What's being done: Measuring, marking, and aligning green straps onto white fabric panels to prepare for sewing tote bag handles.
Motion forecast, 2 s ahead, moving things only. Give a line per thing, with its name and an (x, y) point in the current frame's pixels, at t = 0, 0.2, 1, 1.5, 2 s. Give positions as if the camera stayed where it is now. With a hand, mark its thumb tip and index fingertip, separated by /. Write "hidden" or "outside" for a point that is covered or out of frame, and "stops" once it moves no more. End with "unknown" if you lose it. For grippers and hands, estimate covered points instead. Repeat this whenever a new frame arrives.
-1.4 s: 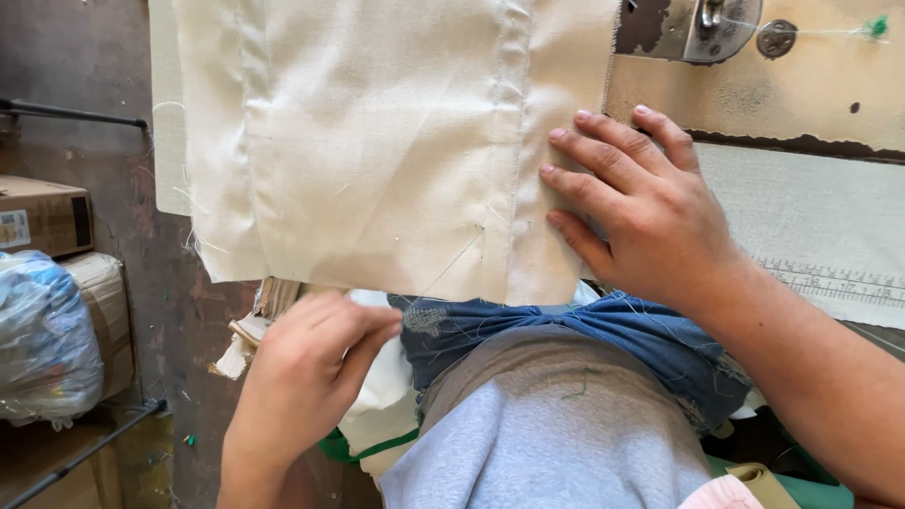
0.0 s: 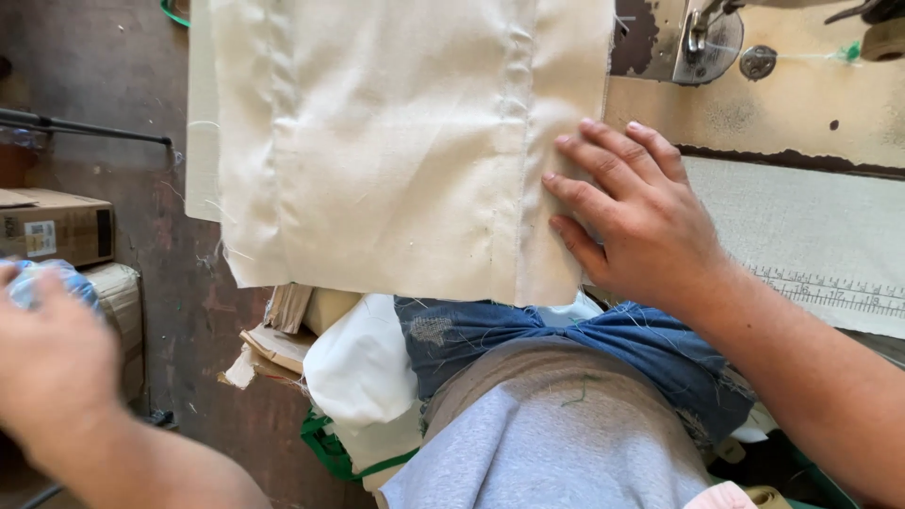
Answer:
white fabric panel with green strap: (407, 120) (412, 134) (459, 137) (498, 45) (512, 42)
right hand: (550, 213)/(548, 183) (550, 266)/(547, 232) (633, 147)/(671, 66) (622, 220)/(645, 143) (634, 247)/(658, 171)

